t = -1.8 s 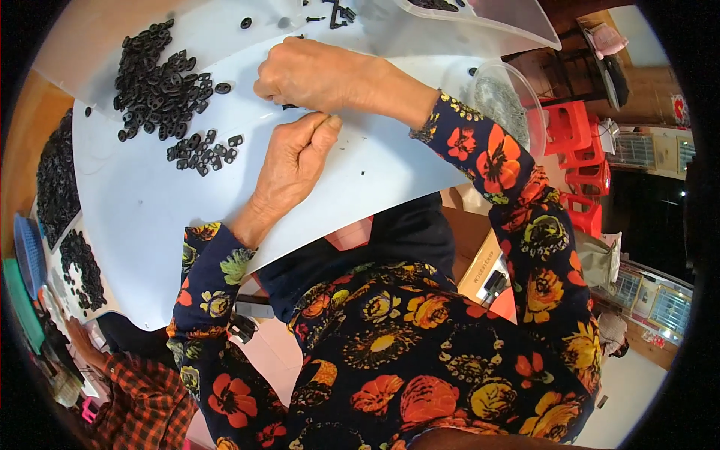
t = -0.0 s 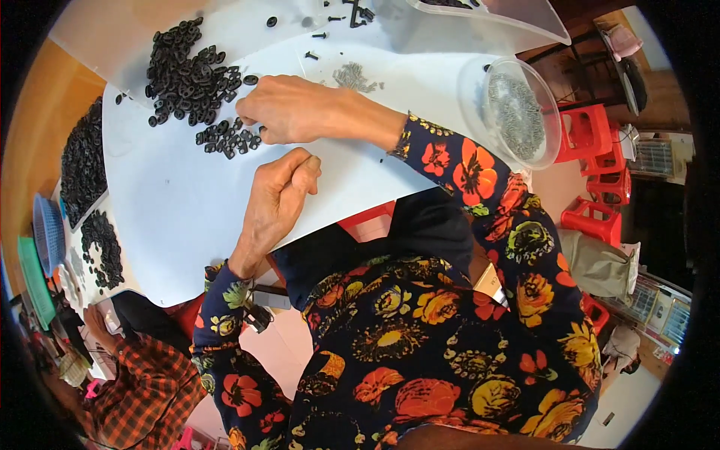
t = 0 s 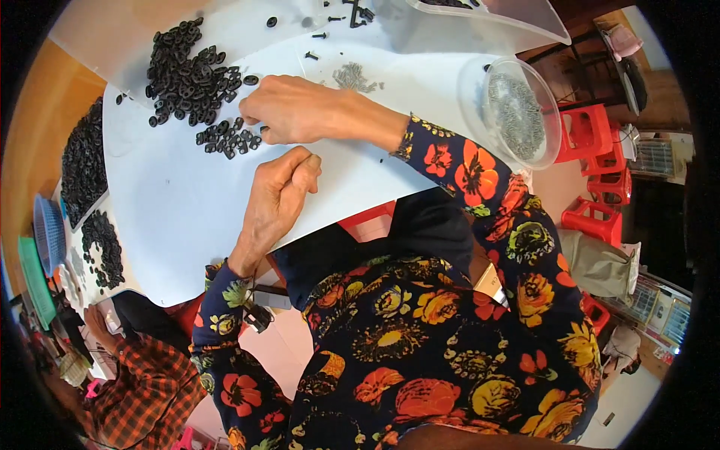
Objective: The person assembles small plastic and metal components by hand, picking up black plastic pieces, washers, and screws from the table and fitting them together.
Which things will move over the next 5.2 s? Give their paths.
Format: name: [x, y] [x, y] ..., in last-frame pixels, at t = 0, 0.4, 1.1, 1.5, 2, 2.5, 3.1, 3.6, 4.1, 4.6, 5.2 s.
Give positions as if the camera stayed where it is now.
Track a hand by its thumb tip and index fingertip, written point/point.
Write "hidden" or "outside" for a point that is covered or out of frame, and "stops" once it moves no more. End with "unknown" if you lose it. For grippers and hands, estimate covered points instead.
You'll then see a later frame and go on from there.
small black square plastic piece: [240, 121] [273, 106] [289, 114] [298, 120] [297, 118] [291, 115] [293, 118] stops
left hand: [313, 161]/[314, 175] [285, 126]/[291, 130] [277, 117]/[293, 118] [289, 120]/[300, 126] [288, 118]/[300, 126] [279, 116]/[294, 125] [283, 119]/[297, 129] [286, 125]/[296, 131] stops
right hand: [273, 125]/[268, 121] [288, 100]/[281, 99] [279, 71]/[278, 71] [271, 78]/[272, 73] [278, 63]/[275, 65] [279, 73]/[272, 72] [298, 104]/[291, 96] [298, 113]/[289, 103] [295, 108]/[292, 107] [292, 114]/[297, 115] [292, 109]/[296, 114]

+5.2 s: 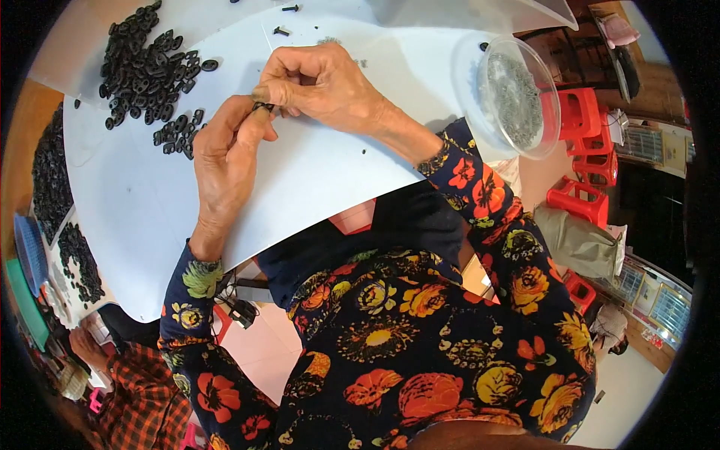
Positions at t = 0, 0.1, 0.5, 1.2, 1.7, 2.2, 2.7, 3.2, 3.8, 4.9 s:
small black square plastic piece: [264, 106] [264, 100] [259, 100] [262, 92] [265, 86] [269, 78] [273, 68] [270, 78] [268, 72] [265, 83]
black oval plastic piece: [209, 65] [209, 65] [209, 65] hidden hidden [234, 82] [250, 67] [261, 72] [253, 69] [251, 70]
left hand: [260, 112]/[269, 113] [262, 108]/[270, 105] [260, 107]/[269, 105] [210, 63]/[208, 53] [223, 68]/[223, 65] [231, 93]/[230, 79] [241, 66]/[253, 63] [250, 71]/[269, 63] [243, 74]/[252, 61] [239, 71]/[254, 64]
right hand: [260, 92]/[266, 98] [261, 85]/[265, 94] [259, 91]/[267, 97] [268, 88]/[271, 90] [269, 82]/[269, 83] [274, 73]/[280, 77] [282, 58]/[268, 55] [275, 67]/[261, 64] [278, 66]/[270, 61] [275, 79]/[267, 67]

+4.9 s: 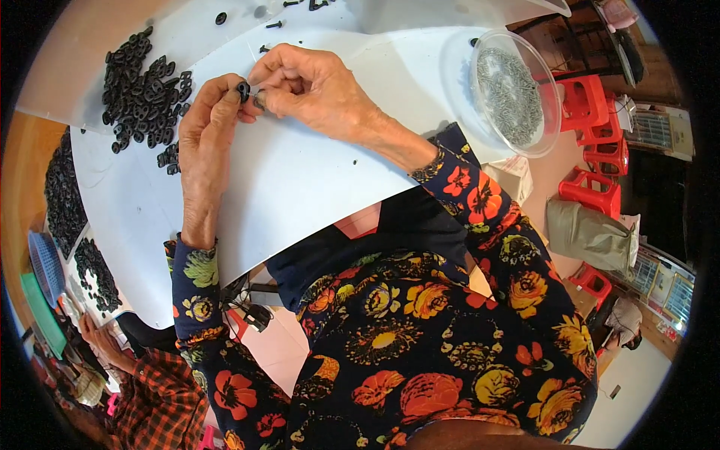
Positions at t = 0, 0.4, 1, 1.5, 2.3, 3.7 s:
black oval plastic piece: [242, 91] [250, 90] [247, 85] [250, 91] [256, 99] [250, 92]
left hand: [232, 92]/[246, 82] [243, 95]/[250, 82] [235, 89]/[259, 101] [236, 93]/[255, 110] [242, 96]/[256, 114] [238, 97]/[256, 108]
right hand: [267, 97]/[259, 85] [269, 95]/[262, 85] [269, 90]/[260, 73] [258, 107]/[252, 86] [259, 118]/[253, 89] [264, 105]/[252, 82]

